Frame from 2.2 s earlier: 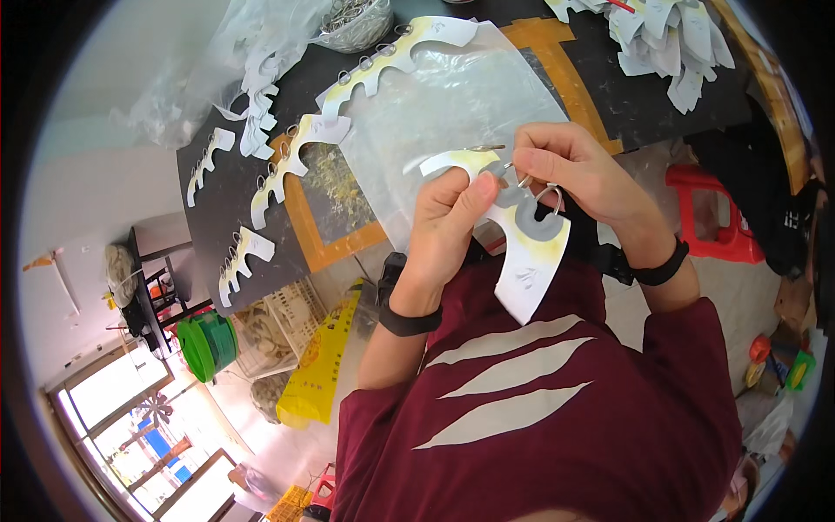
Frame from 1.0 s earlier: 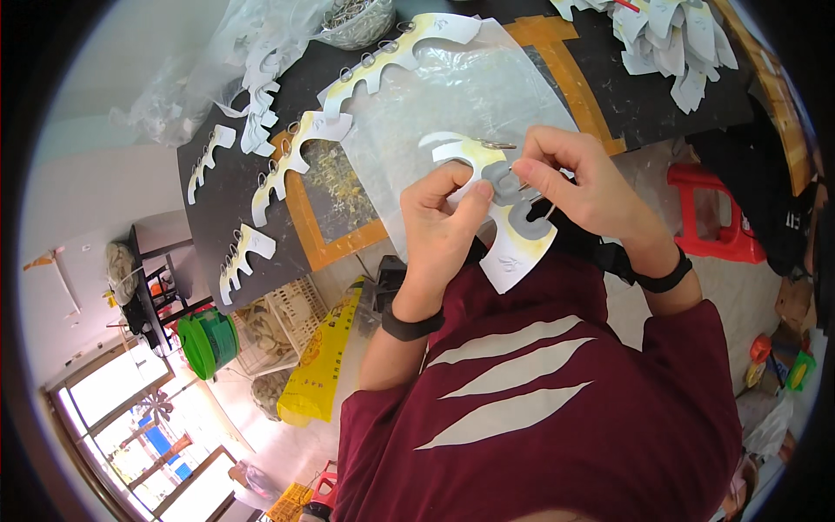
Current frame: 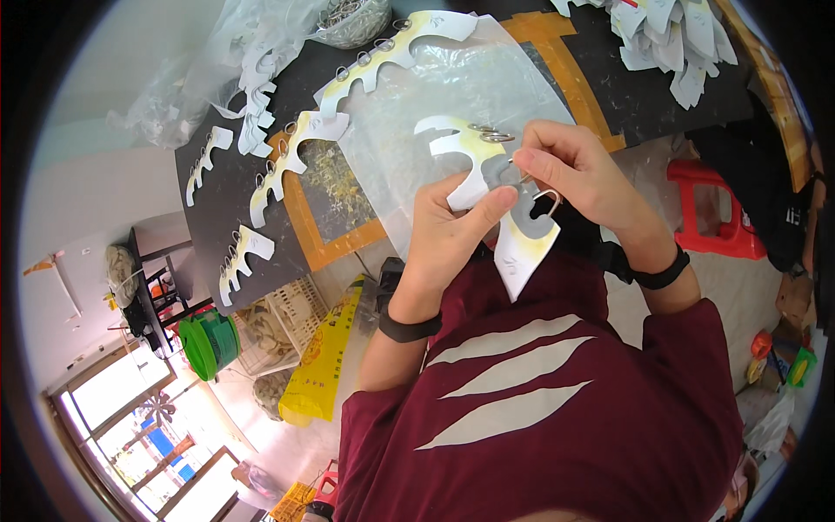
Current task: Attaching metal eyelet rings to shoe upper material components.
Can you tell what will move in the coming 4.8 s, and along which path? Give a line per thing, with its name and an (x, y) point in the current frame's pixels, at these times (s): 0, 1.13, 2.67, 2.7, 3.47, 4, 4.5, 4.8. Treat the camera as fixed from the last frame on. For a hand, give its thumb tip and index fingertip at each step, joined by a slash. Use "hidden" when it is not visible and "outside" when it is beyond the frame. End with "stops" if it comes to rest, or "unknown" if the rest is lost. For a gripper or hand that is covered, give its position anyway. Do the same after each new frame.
white scalloped shoe upper strip with metal rings: (488, 191) (492, 182) (523, 212) (526, 212) (521, 155) (520, 169) stops
left hand: (505, 189)/(509, 190) (479, 153)/(496, 156) (473, 210)/(486, 184) (483, 219)/(499, 202) (496, 160)/(503, 175) (507, 175)/(508, 176) (489, 167)/(498, 153) (504, 185)/(507, 158)
right hand: (519, 153)/(535, 178) (520, 152)/(532, 159) (545, 175)/(510, 162) (544, 175)/(508, 162) (530, 182)/(550, 174) (522, 189)/(539, 177) (527, 183)/(543, 161) (520, 186)/(539, 159)

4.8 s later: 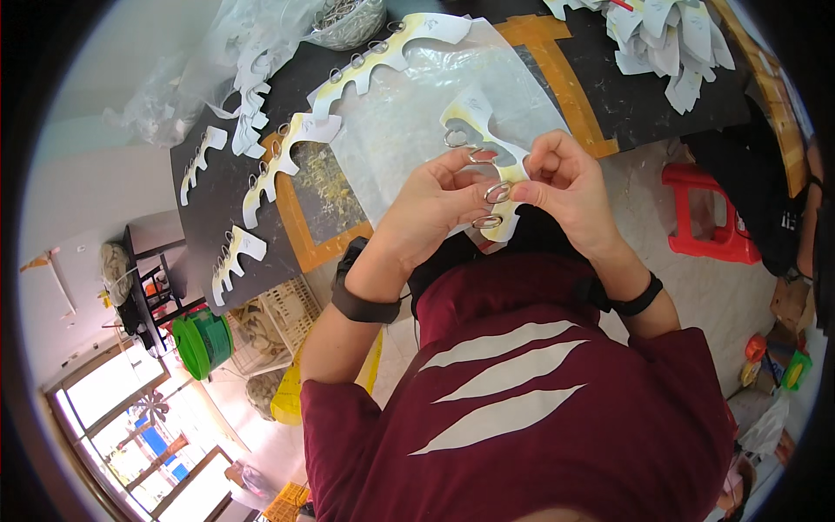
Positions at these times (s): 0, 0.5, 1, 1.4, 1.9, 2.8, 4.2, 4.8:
white scalloped shoe upper strip with metal rings: (513, 167) (509, 167) (503, 162) (497, 163) (491, 155) (466, 155) stops
left hand: (495, 188)/(499, 161) (500, 188)/(490, 149) (483, 190)/(462, 149) (487, 204)/(482, 155) (485, 191)/(465, 143) (460, 185)/(439, 166) (465, 190)/(447, 154) (462, 174)/(459, 165)
right hand: (511, 190)/(530, 163) (513, 183)/(525, 155) (506, 175)/(506, 147) (501, 177)/(498, 146) (494, 167)/(496, 143) (475, 173)/(488, 149) (481, 169)/(498, 132) (472, 167)/(495, 113)

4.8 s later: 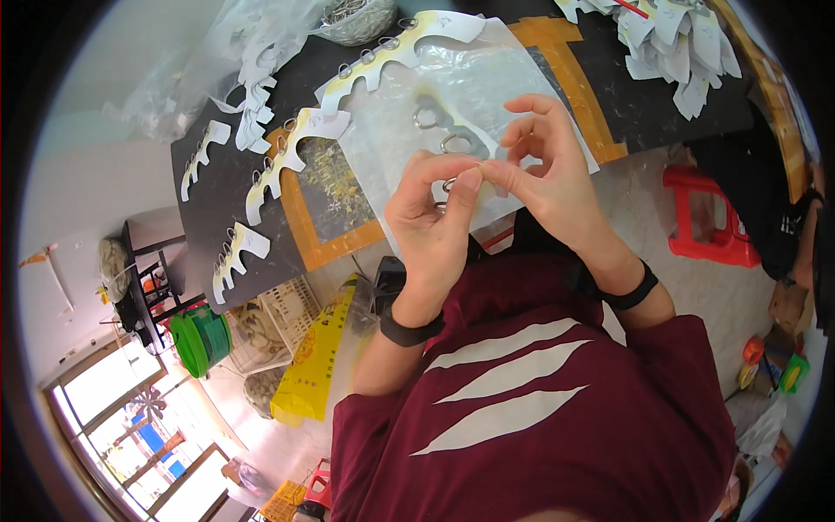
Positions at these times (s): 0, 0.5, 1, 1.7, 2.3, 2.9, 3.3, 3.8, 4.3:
white scalloped shoe upper strip with metal rings: (483, 159) (481, 157) (483, 155) (480, 155) (479, 149) (494, 145) (491, 147) (500, 147) (502, 144)
left hand: (476, 175)/(473, 165) (472, 173)/(456, 154) (468, 162)/(445, 141) (449, 166)/(450, 161) (475, 170)/(466, 157) (481, 165)/(473, 158) (475, 158)/(470, 151) (484, 162)/(482, 152) (485, 162)/(484, 154)
right hand: (485, 167)/(509, 114) (486, 174)/(496, 105) (485, 163)/(499, 104) (520, 145)/(525, 104) (484, 173)/(464, 137) (507, 159)/(504, 150) (499, 170)/(502, 154) (502, 172)/(497, 133) (506, 161)/(514, 152)

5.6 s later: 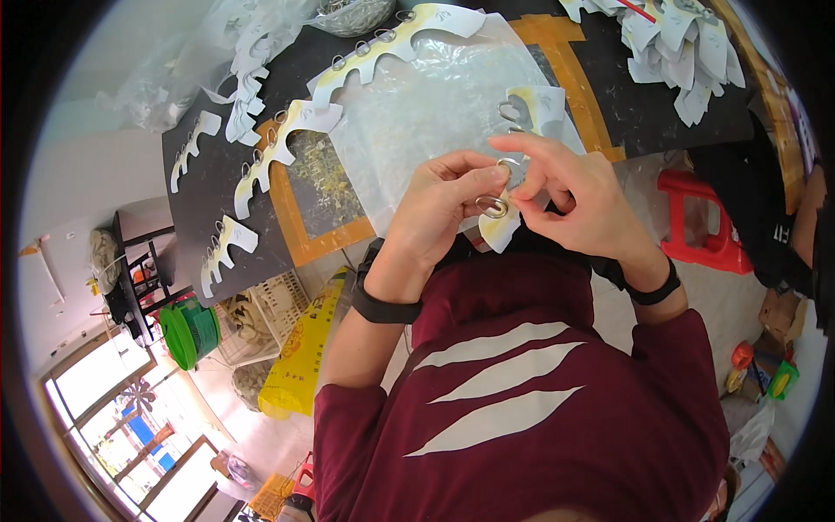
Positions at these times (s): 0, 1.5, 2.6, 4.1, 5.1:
white scalloped shoe upper strip with metal rings: (524, 167) (530, 151) (461, 152) (471, 149) (468, 143)
left hand: (499, 169)/(502, 168) (499, 177)/(472, 135) (464, 208)/(470, 200) (489, 166)/(485, 155) (483, 139)/(472, 136)
right hand: (527, 199)/(498, 141) (521, 157)/(528, 106) (537, 138)/(498, 105) (514, 157)/(505, 136) (515, 134)/(516, 109)

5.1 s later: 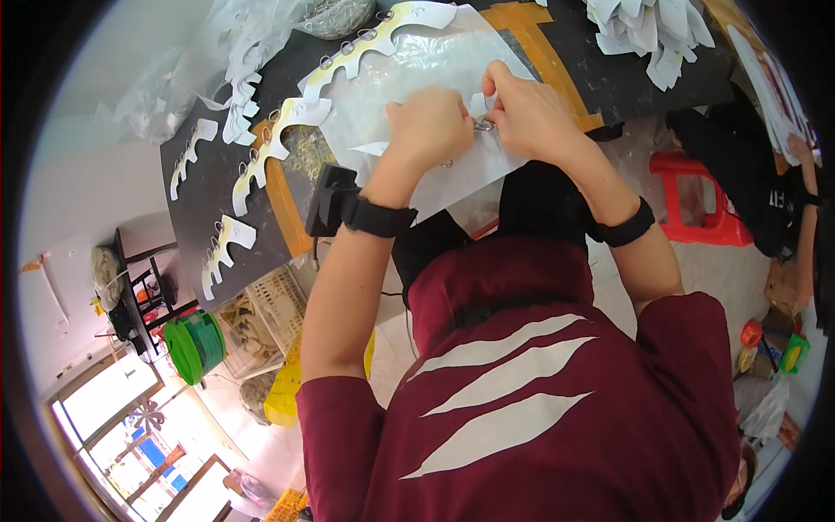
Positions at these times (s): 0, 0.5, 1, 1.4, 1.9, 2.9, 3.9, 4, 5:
white scalloped shoe upper strip with metal rings: (451, 128) (453, 127) (456, 130) (458, 128) (469, 124) (480, 155) (496, 160) stops
left hand: (465, 123)/(455, 122) (462, 122)/(452, 117) (468, 123)/(461, 119) (464, 119)/(457, 114) (475, 130)/(462, 94) (513, 176)/(489, 122) (515, 168)/(511, 123) stops
right hand: (495, 115)/(493, 91) (494, 109)/(488, 90) (492, 121)/(491, 95) (496, 118)/(494, 93) (507, 117)/(506, 93) (524, 147)/(517, 119) (529, 148)/(525, 111) (530, 148)/(526, 110) (530, 153)/(502, 97)

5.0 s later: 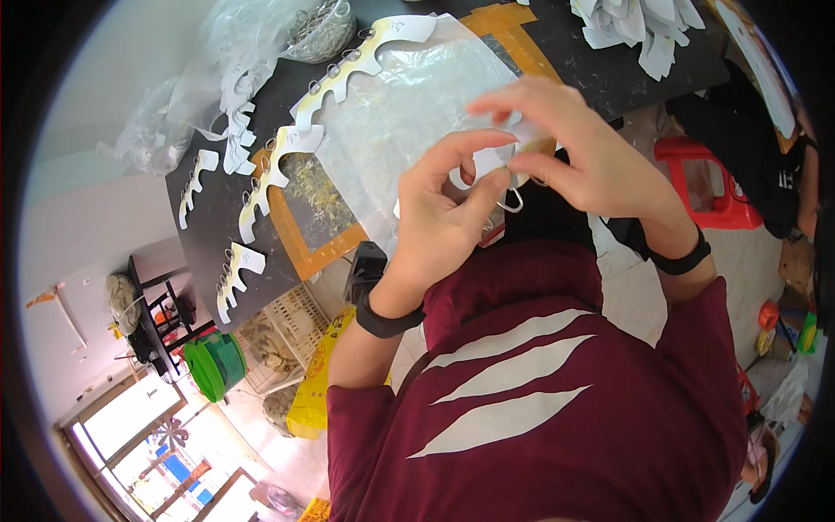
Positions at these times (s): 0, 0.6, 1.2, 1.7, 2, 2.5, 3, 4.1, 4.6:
white scalloped shoe upper strip with metal rings: (485, 172) (468, 164) (465, 166) (470, 165) (475, 161) (473, 166) (482, 166) (495, 183) (482, 172)
left hand: (507, 182)/(500, 140) (479, 152)/(444, 106) (473, 140)/(446, 93) (483, 154)/(485, 152) (477, 161)/(475, 144) (506, 167)/(500, 160) (498, 154)/(501, 141) (478, 147)/(490, 164) (500, 176)/(491, 171)
right hand: (520, 166)/(484, 113) (499, 161)/(491, 147) (502, 148)/(501, 145) (514, 139)/(501, 138) (510, 146)/(505, 141) (519, 157)/(519, 158) (519, 153)/(526, 156) (529, 132)/(534, 162) (523, 147)/(532, 164)

